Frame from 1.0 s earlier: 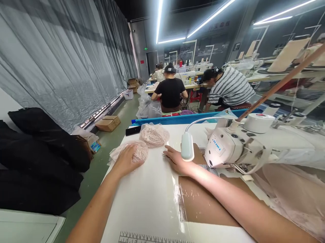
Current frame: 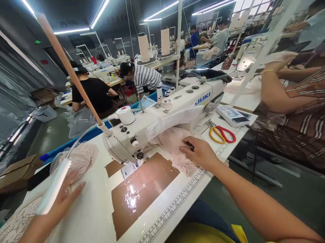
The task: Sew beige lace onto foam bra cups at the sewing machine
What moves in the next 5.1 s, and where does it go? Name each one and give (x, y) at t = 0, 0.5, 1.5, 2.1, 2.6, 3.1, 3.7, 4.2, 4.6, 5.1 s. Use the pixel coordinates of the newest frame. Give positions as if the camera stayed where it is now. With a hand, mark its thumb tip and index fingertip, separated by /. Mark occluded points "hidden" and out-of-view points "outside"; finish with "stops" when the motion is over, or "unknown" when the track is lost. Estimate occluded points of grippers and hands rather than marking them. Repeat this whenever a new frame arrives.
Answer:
black thread snips: (188, 144) (203, 156) (215, 157) (141, 237) outside (171, 175) stops
foam bra cup with beige lace: (175, 143) (186, 148) outside outside outside outside (152, 225) (164, 194) outside outside
foam bra cup with beige lace: hidden hidden hidden outside outside outside (114, 226) outside outside outside
right hand: (183, 146)/(183, 143) (194, 155)/(194, 159) (207, 152)/(199, 149) (147, 235)/(138, 225) outside (157, 212)/(149, 196) unknown

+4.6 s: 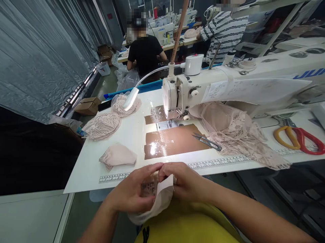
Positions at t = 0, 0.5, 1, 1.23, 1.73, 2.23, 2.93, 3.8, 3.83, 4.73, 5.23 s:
foam bra cup with beige lace: (154, 199) (165, 166) (175, 161) (168, 165) (166, 174) (177, 161) (171, 184) (169, 166) (169, 165) (176, 151) (160, 168)
left hand: (154, 192)/(160, 162) (136, 158)/(133, 143) (148, 157)/(152, 157) (157, 184)/(171, 171) (161, 174)/(156, 139) (160, 163)/(165, 164) (167, 159)/(172, 158) (158, 152)/(158, 161) (159, 153)/(159, 162) (162, 178)/(156, 188) (145, 180)/(147, 184)
right hand: (169, 184)/(164, 184) (175, 155)/(180, 156) (193, 157)/(191, 158) (178, 157)/(183, 159) (169, 165)/(170, 166) (191, 153)/(192, 156) (173, 184)/(177, 186) unknown

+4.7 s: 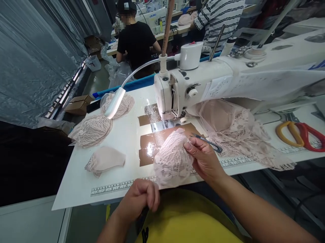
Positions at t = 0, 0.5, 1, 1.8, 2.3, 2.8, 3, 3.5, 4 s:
foam bra cup with beige lace: (173, 160) (156, 181) (158, 185) (159, 185) (160, 185) (163, 183) (162, 184) (166, 181) (120, 142)
left hand: (157, 194)/(152, 205) (139, 194)/(142, 198) (148, 175)/(150, 184) (151, 177)/(153, 178) (153, 173)/(154, 175) (158, 172)/(153, 175) (157, 170)/(157, 172) (163, 166)/(163, 168) (127, 135)/(125, 138)
right hand: (182, 145)/(186, 149) (171, 175)/(175, 177) (155, 180)/(155, 184) (155, 173)/(159, 177) (158, 170)/(162, 174) (157, 168)/(162, 173) (162, 166)/(160, 169) (162, 162)/(166, 166) (186, 138)/(183, 140)

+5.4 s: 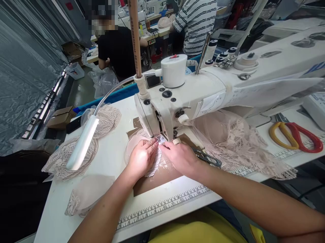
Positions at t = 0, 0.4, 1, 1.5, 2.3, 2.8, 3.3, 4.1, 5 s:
foam bra cup with beige lace: (144, 153) (143, 150) (125, 172) (122, 177) (122, 177) (122, 177) (77, 209) (86, 203) (86, 203)
foam bra cup with beige lace: (89, 194) (89, 194) (89, 194) (101, 235) (155, 197) (162, 203) (191, 168) (168, 237) (153, 218)
left hand: (157, 149)/(161, 144) (155, 149)/(158, 142) (128, 176)/(125, 161) (75, 242)/outside (154, 226)/outside (145, 193)/(147, 193) (123, 220)/(107, 186) outside/(130, 199) (129, 221)/(133, 206)
right hand: (168, 148)/(163, 147) (170, 149)/(161, 147) (167, 150)/(161, 147) (136, 227)/(125, 182) (159, 209)/(143, 181) (160, 217)/(154, 204) (179, 214)/(182, 212) outside/(151, 227) (158, 217)/(164, 219)

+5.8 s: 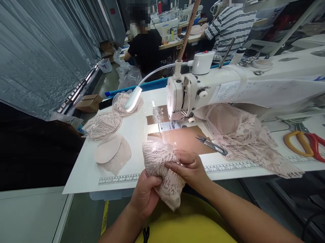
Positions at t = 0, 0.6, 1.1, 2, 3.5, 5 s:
foam bra cup with beige lace: (164, 172) (164, 181) (168, 177) (177, 168) (161, 136) (164, 153)
left hand: (165, 177)/(164, 157) (159, 179)/(158, 158) (164, 174)/(166, 168) (169, 156)/(168, 163) (173, 135)/(177, 133) (163, 143)/(171, 139)
right hand: (167, 163)/(176, 173) (163, 174)/(162, 175) (168, 163)/(173, 168) (172, 153)/(179, 157) (180, 135)/(175, 134) (180, 138)/(173, 139)

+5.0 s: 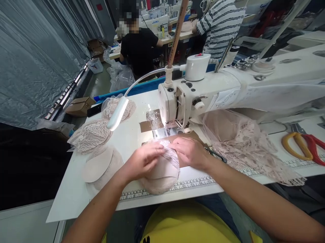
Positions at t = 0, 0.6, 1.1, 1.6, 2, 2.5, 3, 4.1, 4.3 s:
foam bra cup with beige lace: (160, 167) (161, 167) (165, 166) (166, 165) (161, 158) (157, 154) stops
left hand: (158, 156)/(167, 151) (155, 142)/(147, 141) (169, 155)/(173, 150) (170, 149)/(172, 139) (167, 146)/(171, 136) (167, 155)/(169, 152) (163, 153)/(163, 157) (165, 155)/(166, 156) (167, 158)/(171, 156)
right hand: (177, 149)/(169, 149) (177, 150)/(172, 151) (180, 147)/(175, 147) (180, 144)/(173, 142) (178, 143)/(172, 140) (180, 141)/(174, 142) (182, 150)/(178, 149) (183, 161)/(177, 160) (185, 162)/(177, 159)

